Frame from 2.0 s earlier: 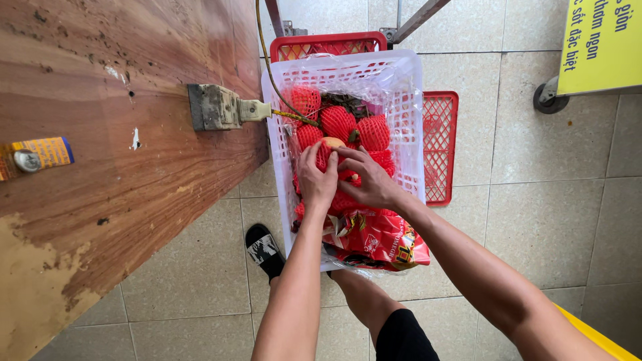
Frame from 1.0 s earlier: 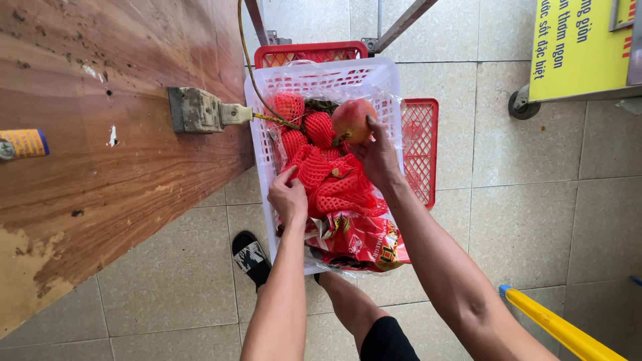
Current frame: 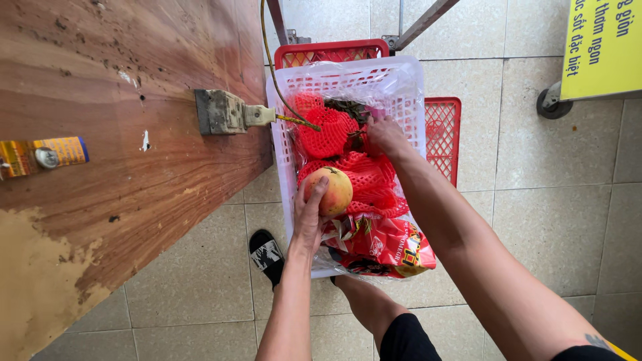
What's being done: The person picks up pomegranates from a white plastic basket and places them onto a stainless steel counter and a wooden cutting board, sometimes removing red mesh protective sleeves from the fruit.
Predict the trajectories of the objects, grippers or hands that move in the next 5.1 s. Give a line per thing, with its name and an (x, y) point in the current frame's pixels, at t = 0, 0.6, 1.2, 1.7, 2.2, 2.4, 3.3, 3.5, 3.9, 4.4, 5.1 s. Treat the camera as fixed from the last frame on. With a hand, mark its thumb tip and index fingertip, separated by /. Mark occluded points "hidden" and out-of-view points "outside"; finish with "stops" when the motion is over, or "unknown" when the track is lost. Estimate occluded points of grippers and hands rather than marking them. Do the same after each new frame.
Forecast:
yellow-pink pomegranate: (328, 192) (332, 201) (330, 217) (338, 219) (331, 222) (336, 235) (351, 275) (337, 314) outside hidden outside
red pomegranate: (371, 140) (378, 137) (356, 168) (351, 165) (380, 162) (375, 177) (366, 223) (346, 252) hidden hidden hidden
red foam mesh sleeve: (370, 143) (371, 148) (342, 174) (335, 175) (339, 163) (329, 163) (348, 145) stops
left hand: (322, 182)/(322, 173) (307, 174)/(328, 177) (343, 190)/(341, 166) (344, 190)/(334, 195) (347, 193)/(326, 170) (361, 204)/(348, 177) (361, 245)/(362, 213) (332, 287)/(354, 258) unknown
right hand: (371, 128)/(372, 119) (376, 144)/(374, 138) (363, 200)/(348, 190) (334, 172)/(371, 156) (389, 163)/(385, 142) (377, 188)/(382, 152) (385, 154)/(380, 166) (387, 160)/(388, 168) outside/(236, 297) unknown

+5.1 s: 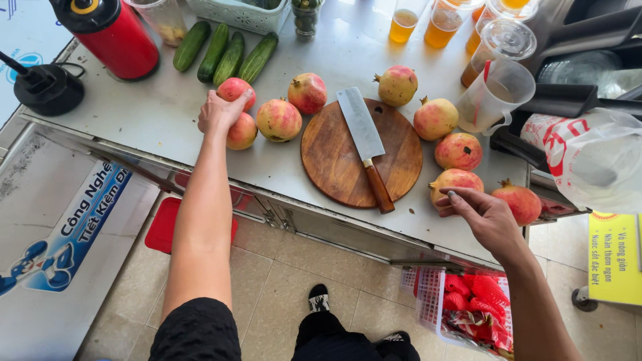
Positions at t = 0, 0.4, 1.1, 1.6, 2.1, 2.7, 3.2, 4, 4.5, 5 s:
yellow-pink pomegranate: (240, 131) (230, 120) hidden hidden hidden hidden hidden hidden hidden hidden
red and yellow pomegranate: hidden hidden hidden hidden hidden (470, 258) (464, 257) (466, 259) (478, 261) (492, 267)
red foam mesh sleeve: (460, 281) (460, 281) (460, 281) (473, 269) (477, 266) (500, 262) stops
red foam mesh sleeve: hidden hidden hidden hidden hidden (469, 258) (463, 256) (465, 258) (477, 260) (492, 267)
left hand: (249, 92)/(218, 94) (225, 95)/(197, 85) (554, 330)/(555, 318) (486, 298)/(480, 289) (474, 270)/(463, 252) (489, 311)/(485, 308) (464, 285)/(450, 274) (461, 288)/(451, 279) (456, 283)/(449, 280) (469, 264)/(467, 264)
right hand: (455, 199)/(445, 192) (495, 216)/(482, 206) (533, 324)/(524, 314) (479, 282)/(478, 267) (490, 270)/(489, 261) (469, 262)/(467, 252) (467, 264)/(466, 257) (455, 263)/(466, 256) (479, 259)/(481, 263) (505, 263)/(500, 259)

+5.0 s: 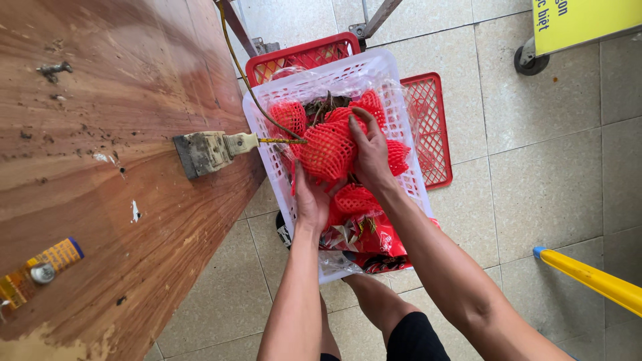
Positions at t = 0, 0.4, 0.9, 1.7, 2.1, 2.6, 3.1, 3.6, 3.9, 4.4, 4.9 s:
red and yellow pomegranate: (327, 151) (318, 163) (331, 168) (326, 166) (330, 167) (328, 170) (334, 157) (337, 159) (299, 164) (292, 184) (287, 185)
red foam mesh sleeve: (327, 151) (323, 172) (343, 175) (351, 177) (353, 181) (351, 189) (353, 182) (381, 167) (363, 157) (328, 139) (362, 144)
left hand: (296, 164)/(310, 150) (293, 160)/(316, 148) (299, 160)/(314, 167) (331, 156)/(311, 155) (323, 157)/(301, 161) (311, 168)/(315, 161) (311, 171)/(299, 149) (343, 180)/(326, 137) (296, 163)/(293, 151) (282, 178)/(290, 172) (275, 179)/(285, 172)
right hand: (354, 121)/(348, 115) (320, 178)/(326, 150) (344, 143)/(333, 142) (341, 149)/(337, 144) (337, 148)/(336, 141) (340, 133)/(338, 145) (336, 155)/(352, 135) (337, 172)/(350, 134) (358, 150)/(355, 126) (315, 155)/(308, 137) (298, 145)/(300, 136)

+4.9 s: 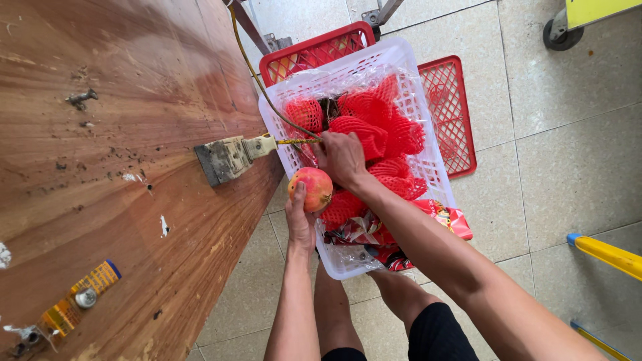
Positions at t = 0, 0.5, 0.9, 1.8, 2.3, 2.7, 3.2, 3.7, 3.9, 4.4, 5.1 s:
red and yellow pomegranate: (310, 189) (302, 189) (304, 190) (329, 184) (324, 196) (321, 195) (313, 195) (311, 191) (314, 201) outside hidden
yellow-green pomegranate: (303, 115) (302, 112) (319, 117) (328, 155) (326, 160) (334, 166) (333, 166) (358, 164) (393, 174) outside hidden
red foam mesh sleeve: (303, 115) (300, 112) (316, 117) (318, 151) (317, 153) stops
left hand: (298, 185)/(307, 175) (284, 186)/(302, 175) (284, 187)/(302, 175) (325, 177)/(327, 173) (302, 192)/(319, 179) (298, 192)/(316, 178) (288, 197)/(313, 177) (286, 196)/(310, 176) (292, 204)/(305, 182) outside unknown
right hand: (318, 146)/(320, 137) (298, 133)/(310, 108) (333, 129)/(338, 123) (336, 164)/(337, 147) (330, 179)/(325, 158) (337, 136)/(348, 131) (322, 178)/(339, 151) (355, 178)/(366, 155) (410, 176)/(386, 173) outside/(370, 333) unknown

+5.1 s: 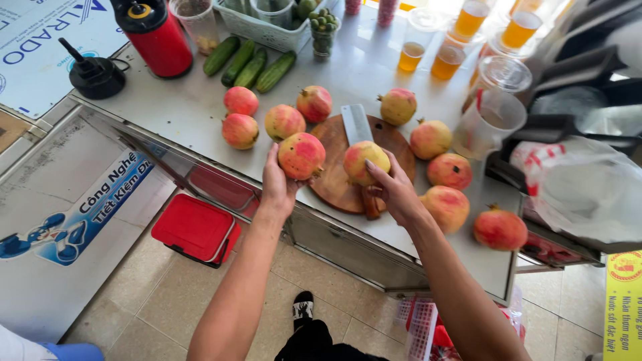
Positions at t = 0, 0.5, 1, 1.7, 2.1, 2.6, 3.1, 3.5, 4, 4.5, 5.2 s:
red and yellow pomegranate: (301, 156) (215, 103) (205, 90) hidden hidden hidden hidden hidden hidden hidden hidden
yellow-green pomegranate: (366, 163) (276, 91) (275, 85) hidden hidden hidden hidden hidden hidden hidden hidden
yellow pomegranate: hidden hidden hidden hidden hidden (448, 305) (448, 306) (449, 308) (451, 305) (478, 315) (483, 314)
red foam mesh sleeve: (444, 309) (444, 309) (444, 309) (444, 309) (444, 309) (469, 293) stops
red foam mesh sleeve: hidden hidden hidden hidden hidden (448, 305) (446, 305) (447, 307) (447, 304) (475, 316) (484, 313)
left hand: (272, 143)/(297, 141) (231, 103)/(201, 100) (237, 81)/(227, 73) (602, 344)/(604, 340) (511, 358)/(510, 351) (458, 326)/(454, 317) (459, 327)/(455, 320) (455, 324)/(450, 319) (453, 327)/(446, 322) (440, 318)/(438, 316) (472, 298)/(475, 306)
right hand: (371, 164)/(369, 150) (273, 108)/(285, 79) (307, 93)/(309, 80) outside/(621, 330) (516, 357)/(509, 347) (461, 309)/(466, 296) (442, 311)/(444, 293) (441, 314)/(448, 293) (439, 309)/(449, 289) (483, 316)/(479, 311) (490, 310)/(488, 307)

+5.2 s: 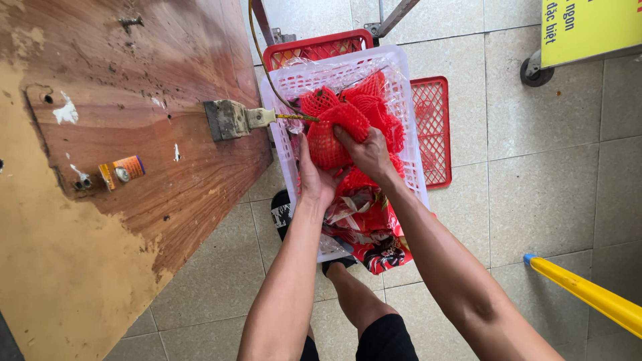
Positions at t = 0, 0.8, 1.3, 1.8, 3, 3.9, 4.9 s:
yellow pomegranate: (329, 145) (309, 194) hidden hidden hidden hidden hidden
red foam mesh sleeve: (337, 135) (334, 121) (302, 157) (316, 149) hidden hidden hidden
red printed foil bag: (369, 229) (369, 229) (369, 229) (369, 229) (335, 110) (350, 130) (350, 130)
pomegranate in red mesh sleeve: hidden hidden hidden hidden (342, 194) (327, 192) (338, 205)
left hand: (300, 136)/(325, 130) (324, 204)/(297, 163) unknown
right hand: (334, 133)/(335, 125) (340, 140)/(363, 107) (310, 185)/(312, 151) (344, 203)/(359, 177) (343, 123)/(336, 112) (303, 189)/(303, 177) (338, 222)/(350, 179)

